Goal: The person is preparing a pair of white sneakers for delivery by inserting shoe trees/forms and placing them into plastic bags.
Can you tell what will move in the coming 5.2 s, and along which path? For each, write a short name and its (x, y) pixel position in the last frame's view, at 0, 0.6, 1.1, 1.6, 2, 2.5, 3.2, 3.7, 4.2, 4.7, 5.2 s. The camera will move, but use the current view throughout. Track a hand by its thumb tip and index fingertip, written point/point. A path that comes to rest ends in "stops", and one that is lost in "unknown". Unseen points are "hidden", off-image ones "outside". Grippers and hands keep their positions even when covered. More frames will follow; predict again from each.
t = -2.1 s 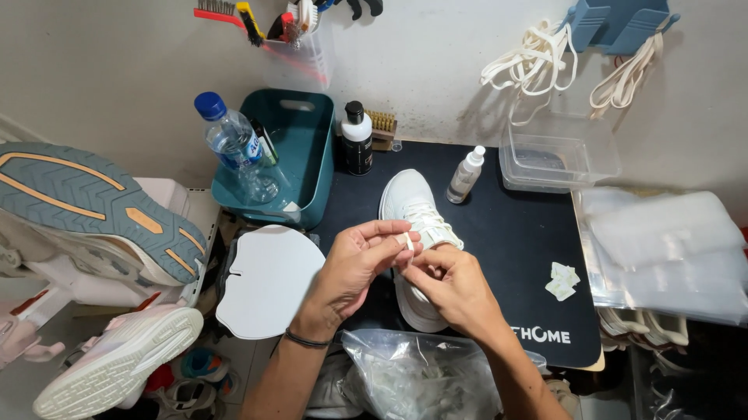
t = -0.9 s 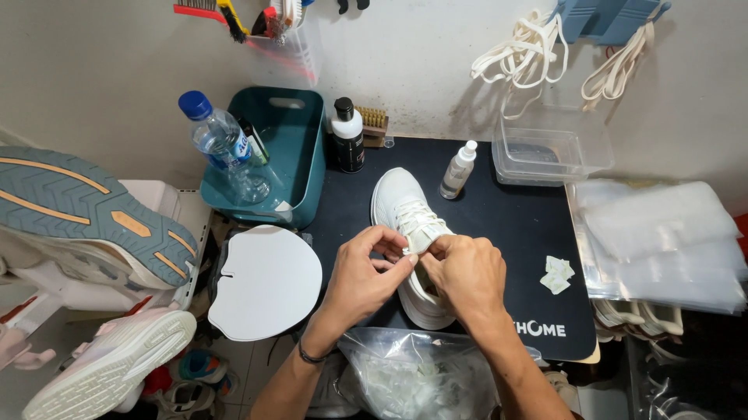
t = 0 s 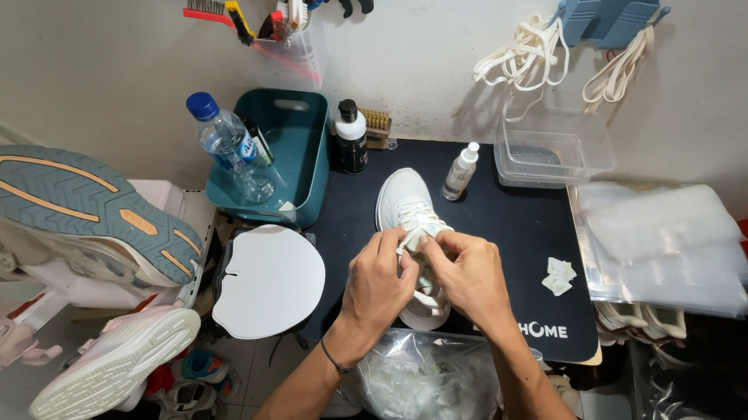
left hand: (403, 254)/(406, 236) (407, 252)/(403, 234) (404, 250)/(406, 224) (424, 253)/(406, 200) (408, 254)/(408, 204) (416, 260)/(407, 207) (419, 274)/(382, 230) (430, 264)/(407, 222) (632, 256)/(629, 245) (615, 221)/(610, 203) (637, 224)/(617, 209)
right hand: (427, 241)/(429, 263) (457, 274)/(465, 276) (427, 267)/(419, 262) (452, 267)/(467, 235) (439, 253)/(451, 246) (440, 249)/(449, 246) (480, 269)/(468, 253) (497, 264)/(479, 252) (671, 231)/(690, 244) (653, 243)/(654, 257) (672, 251)/(673, 263)

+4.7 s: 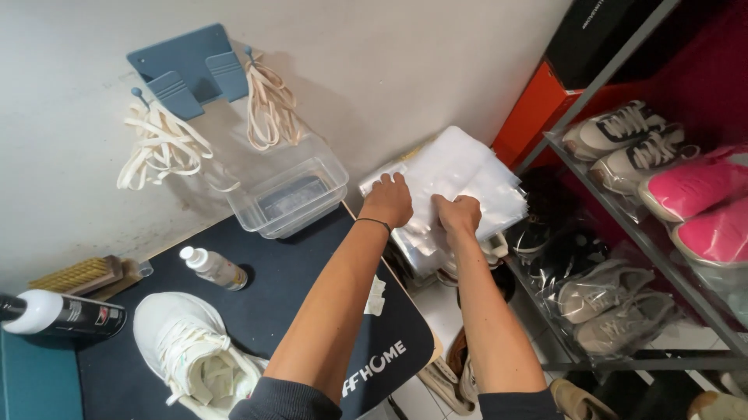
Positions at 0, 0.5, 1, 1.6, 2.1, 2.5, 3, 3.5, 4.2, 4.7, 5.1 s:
frosted plastic bag with gold logo: (449, 182) (450, 183) (455, 185) (453, 186) (443, 170) (440, 162) (438, 138) (427, 120) (412, 110) (398, 108) (395, 113)
folded bundle of clear plastic bags: (442, 171) (442, 171) (442, 171) (442, 171) (442, 171) (442, 171) (442, 171) (442, 171) (442, 171) (462, 185) (459, 185)
left hand: (403, 201)/(393, 188) (414, 197)/(399, 190) (436, 207)/(419, 183) (414, 186)/(413, 190) (425, 166)/(429, 174) (410, 158)/(420, 158) (404, 129)/(419, 112) (378, 106)/(395, 75) (382, 122)/(402, 83) (364, 132)/(378, 95) (367, 148)/(381, 111)
right hand: (439, 202)/(446, 213) (449, 204)/(458, 211) (469, 195)/(469, 209) (480, 179)/(466, 190) (422, 199)/(474, 191) (430, 200)/(467, 184) (435, 201)/(470, 186) (439, 203)/(474, 188) (449, 213)/(482, 205) (445, 214)/(466, 219) (446, 213)/(467, 217)

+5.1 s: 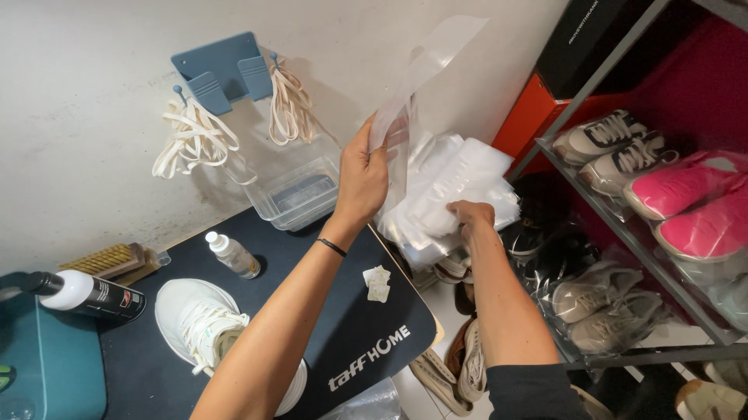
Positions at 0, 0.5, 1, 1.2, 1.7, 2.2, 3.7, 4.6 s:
frosted plastic bag with gold logo: (404, 111) (407, 106) (407, 107) (408, 107) (406, 112) (364, 138) (254, 289) (250, 350)
folded bundle of clear plastic bags: (459, 186) (465, 168) (454, 184) (454, 186) (457, 193) (453, 205) stops
left hand: (383, 137)/(396, 105) (379, 130)/(392, 97) (377, 128)/(393, 97) (380, 129)/(396, 98) (378, 132)/(392, 103) (285, 141)/(311, 95) (40, 351)/(87, 299) (171, 316)/(170, 282)
right hand: (449, 208)/(467, 213) (444, 173)/(477, 181) (432, 198)/(451, 208) (432, 202)/(452, 211) (441, 212)/(463, 220) (428, 159)/(431, 158) (322, 344)/(301, 360) (362, 337)/(380, 302)

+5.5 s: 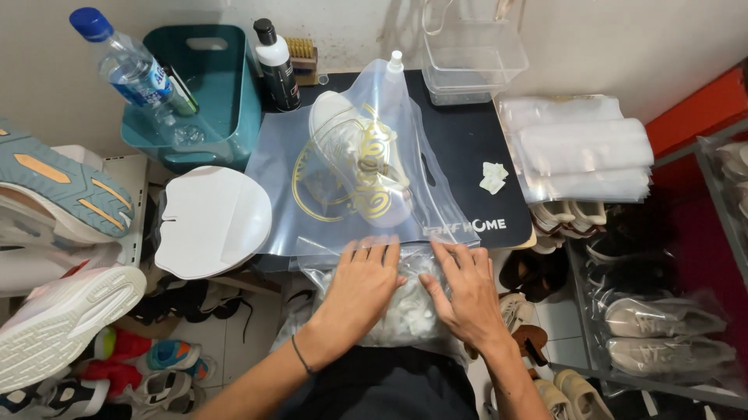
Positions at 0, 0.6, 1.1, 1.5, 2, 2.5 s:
clear zip bag of silica gel packets: (400, 301) (410, 318) (507, 266) (570, 167) (592, 168) (601, 146)
left hand: (403, 280)/(395, 237) (428, 326)/(404, 325) (600, 192)/(550, 209) (688, 52)/(646, 77) outside/(683, 69) (632, 73)/(617, 48)
right hand: (424, 276)/(434, 241) (545, 304)/(482, 269) (614, 243)/(538, 204) (693, 190)/(645, 131) (727, 166)/(685, 119) (704, 91)/(660, 97)

